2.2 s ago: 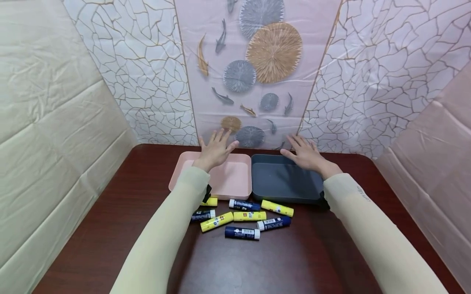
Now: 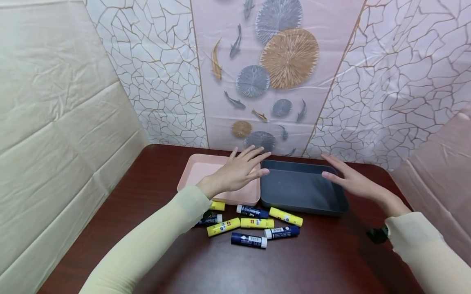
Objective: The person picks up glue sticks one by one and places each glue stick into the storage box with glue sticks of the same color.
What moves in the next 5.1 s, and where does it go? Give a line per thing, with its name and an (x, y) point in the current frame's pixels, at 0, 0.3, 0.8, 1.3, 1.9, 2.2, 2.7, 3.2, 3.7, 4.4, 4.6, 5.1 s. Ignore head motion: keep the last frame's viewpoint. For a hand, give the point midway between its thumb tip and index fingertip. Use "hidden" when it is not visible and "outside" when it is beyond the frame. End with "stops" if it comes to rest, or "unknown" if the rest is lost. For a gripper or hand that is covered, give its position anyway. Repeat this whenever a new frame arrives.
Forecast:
right hand: (326, 164) (330, 166) (339, 168) (346, 170) (350, 174) (350, 176) (350, 180) (347, 185) (346, 188) (345, 191) stops

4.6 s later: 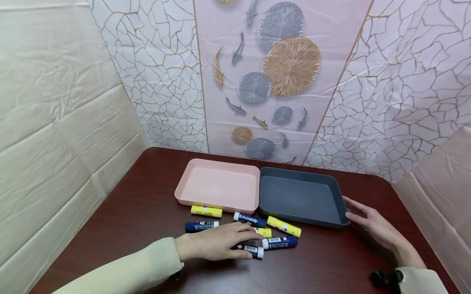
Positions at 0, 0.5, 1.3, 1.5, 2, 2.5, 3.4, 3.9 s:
dark blue glue stick: (247, 250) (246, 250) (247, 251) (247, 251) (247, 251) (247, 250) (249, 245) (247, 226)
left hand: (263, 245) (259, 248) (257, 248) (257, 249) (257, 248) (257, 248) (259, 244) (256, 225)

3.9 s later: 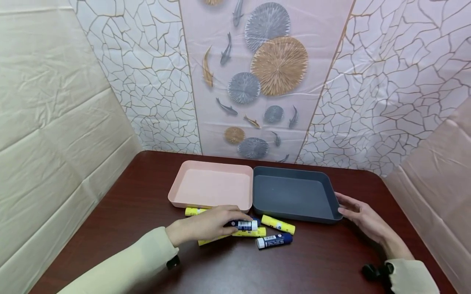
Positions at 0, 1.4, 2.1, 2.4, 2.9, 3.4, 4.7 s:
dark blue glue stick: (241, 225) (223, 170) (221, 168) (220, 170) (221, 174) (220, 176) (221, 172)
left hand: (250, 224) (232, 171) (229, 169) (227, 171) (229, 175) (228, 176) (226, 178)

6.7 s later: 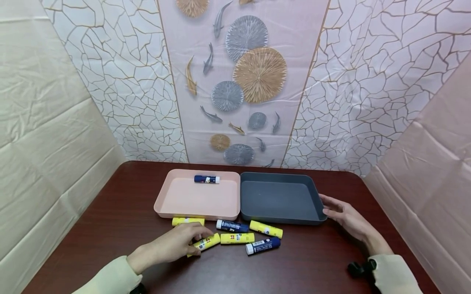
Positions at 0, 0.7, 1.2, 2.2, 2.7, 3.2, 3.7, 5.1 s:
yellow glue stick: (204, 244) (205, 243) (204, 240) (205, 235) (213, 224) (226, 208) (243, 198) (270, 181)
left hand: (214, 243) (214, 242) (213, 237) (214, 232) (222, 221) (234, 206) (251, 196) (277, 179)

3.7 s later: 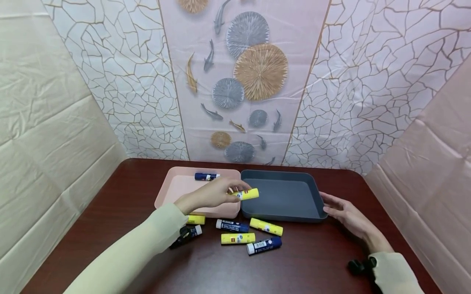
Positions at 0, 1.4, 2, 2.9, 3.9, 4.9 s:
yellow glue stick: (244, 195) (270, 179) (275, 175) (273, 181) (274, 186) (273, 180)
left hand: (251, 194) (278, 177) (282, 173) (280, 179) (281, 185) (281, 177)

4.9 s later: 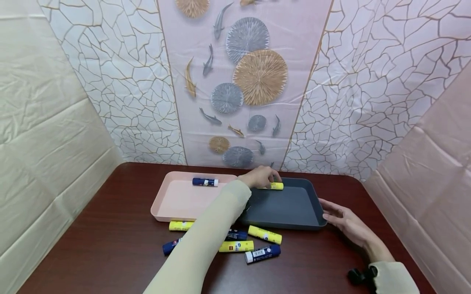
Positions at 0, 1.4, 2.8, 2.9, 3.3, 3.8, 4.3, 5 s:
dark blue glue stick: (172, 246) (172, 246) (172, 246) (172, 246) (182, 244) (183, 245) (182, 246) (186, 232)
left hand: (280, 183) (219, 205) (194, 238) (194, 239) (193, 243) (192, 241) (192, 242) (196, 228)

